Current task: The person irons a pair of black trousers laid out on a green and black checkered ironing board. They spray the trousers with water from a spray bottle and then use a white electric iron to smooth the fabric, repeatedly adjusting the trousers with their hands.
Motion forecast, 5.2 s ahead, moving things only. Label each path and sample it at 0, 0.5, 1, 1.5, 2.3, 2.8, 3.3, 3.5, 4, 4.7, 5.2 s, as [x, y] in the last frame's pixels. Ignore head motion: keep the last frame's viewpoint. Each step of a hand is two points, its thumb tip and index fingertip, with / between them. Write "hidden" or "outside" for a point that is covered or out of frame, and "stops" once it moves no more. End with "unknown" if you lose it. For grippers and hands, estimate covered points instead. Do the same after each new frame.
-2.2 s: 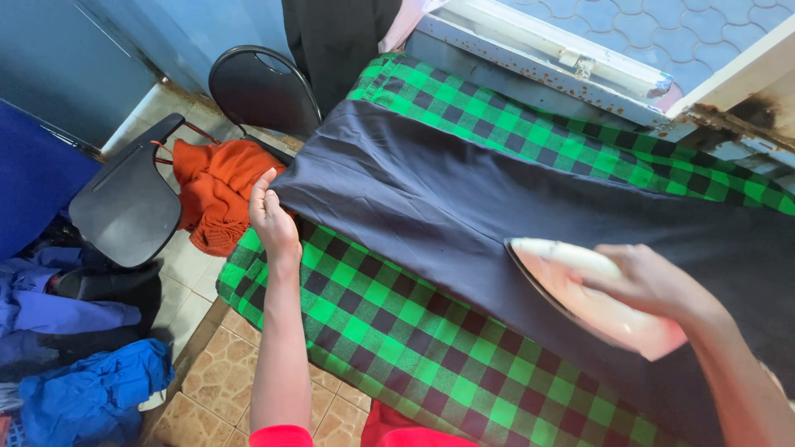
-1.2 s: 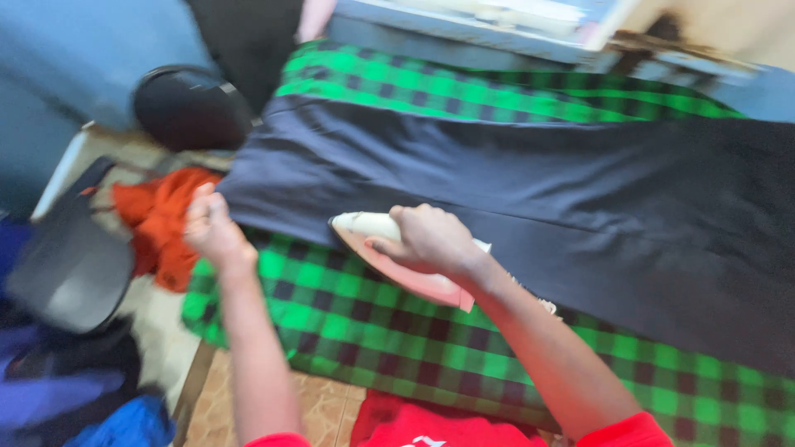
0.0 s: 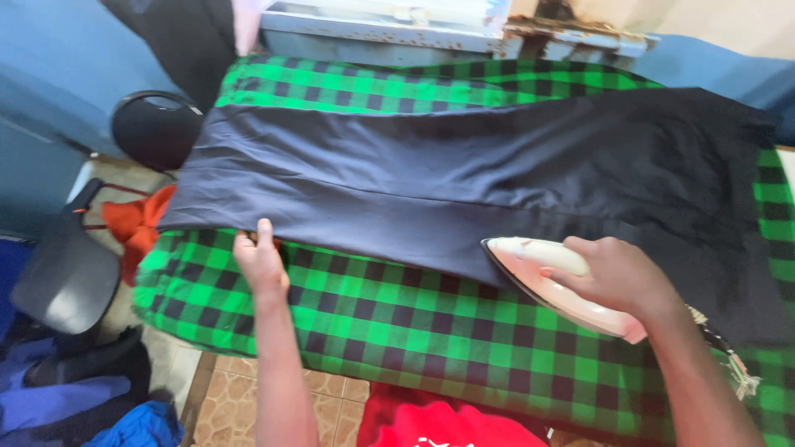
white and pink electric iron: [565, 286] [388, 245] [275, 203] [260, 142] [604, 163] [450, 194] [553, 283] [651, 324] [650, 333] [578, 294] [599, 311]
black trousers: [497, 192] [496, 190] [471, 195] [463, 188] [435, 188] [451, 234] [458, 198] [459, 192] [466, 191] [472, 191] [473, 200]
left hand: [262, 221]/[261, 232] [203, 208]/[199, 208] [180, 210]/[176, 198] [192, 217]/[185, 206] [189, 200]/[197, 185] [286, 209]/[297, 193] [255, 221]/[267, 200] [250, 223]/[265, 201] [255, 231]/[268, 208] [262, 202]/[275, 191] [276, 215]/[239, 205]
right hand: [548, 273]/[580, 276] [358, 237]/[381, 216] [235, 193]/[257, 173] [230, 127]/[251, 108] [592, 138]/[602, 127] [429, 178]/[439, 170] [539, 267]/[542, 255] [647, 298]/[642, 291] [643, 301]/[653, 301] [555, 277]/[573, 269] [578, 274]/[596, 277]

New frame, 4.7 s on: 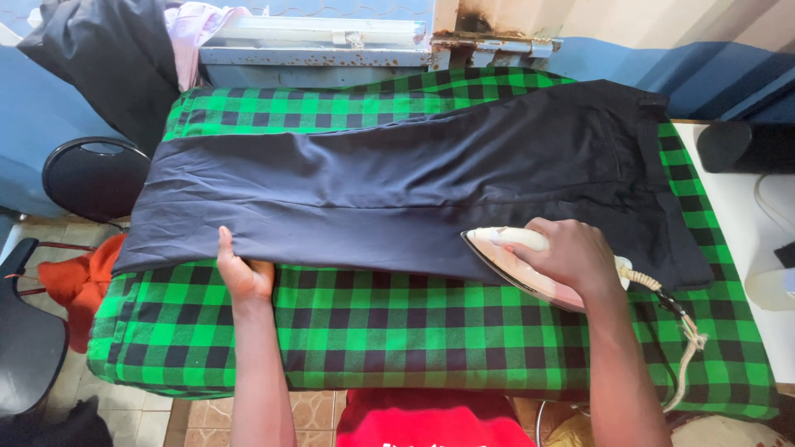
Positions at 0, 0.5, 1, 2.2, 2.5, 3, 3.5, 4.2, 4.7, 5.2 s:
white and pink electric iron: [534, 263] [555, 275] [577, 273] [583, 269] [548, 262] [410, 232] [373, 229] [446, 245] [585, 284] [416, 251]
black trousers: [429, 192] [431, 201] [431, 201] [431, 201] [431, 201] [446, 185] [435, 184] [444, 188] [449, 199] [426, 190]
left hand: [222, 225]/[234, 213] [239, 233]/[199, 227] [278, 226]/[263, 209] [276, 225]/[265, 213] [265, 227]/[238, 217] [229, 243]/[177, 261] [190, 239]/[185, 241] [185, 239]/[193, 235] [189, 246]/[172, 235] [144, 240]/[154, 225]
right hand: [512, 251]/[527, 242] [531, 245]/[548, 246] [568, 249]/[589, 244] [577, 255]/[602, 261] [534, 262]/[562, 258] [392, 232]/[417, 216] [346, 217]/[341, 195] [431, 224]/[424, 202] [580, 265]/[571, 240] [388, 242]/[384, 222]

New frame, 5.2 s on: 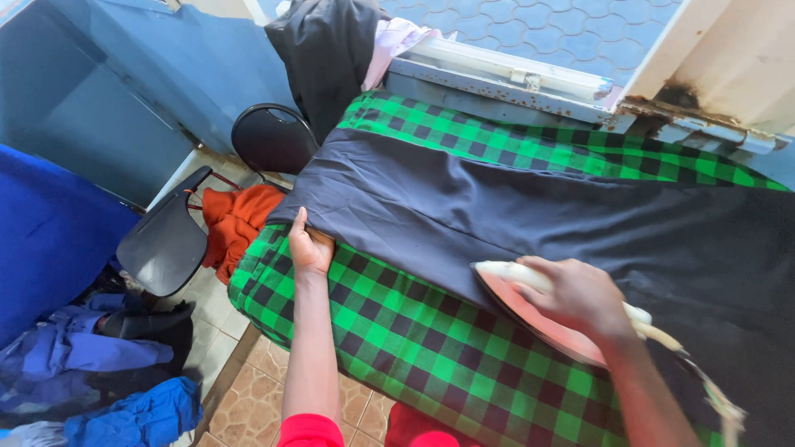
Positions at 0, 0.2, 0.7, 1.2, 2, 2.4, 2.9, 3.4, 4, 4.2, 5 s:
white and pink electric iron: [547, 310] [466, 267] [408, 217] [538, 287] [625, 327] [541, 268] [495, 228] [449, 214] [479, 272] [547, 320] [519, 298]
black trousers: [553, 246] [550, 235] [538, 238] [547, 246] [601, 260] [603, 261] [589, 261] [558, 245] [541, 231] [555, 249] [595, 262]
left hand: [302, 205]/[312, 195] [294, 195]/[309, 185] [285, 191]/[307, 180] [291, 194]/[311, 183] [299, 201]/[314, 191] [297, 200]/[313, 190] [296, 198]/[312, 187] [282, 190]/[305, 177] [286, 186]/[307, 176] [289, 191]/[308, 181] [311, 202]/[309, 202]
right hand: [522, 291]/[519, 269] [435, 255]/[440, 237] [378, 197]/[391, 186] [516, 248]/[528, 233] [596, 295]/[604, 274] [508, 242]/[514, 227] [468, 202]/[479, 187] [412, 195]/[420, 183] [442, 250]/[448, 234] [511, 292]/[516, 270] [490, 286]/[492, 267]

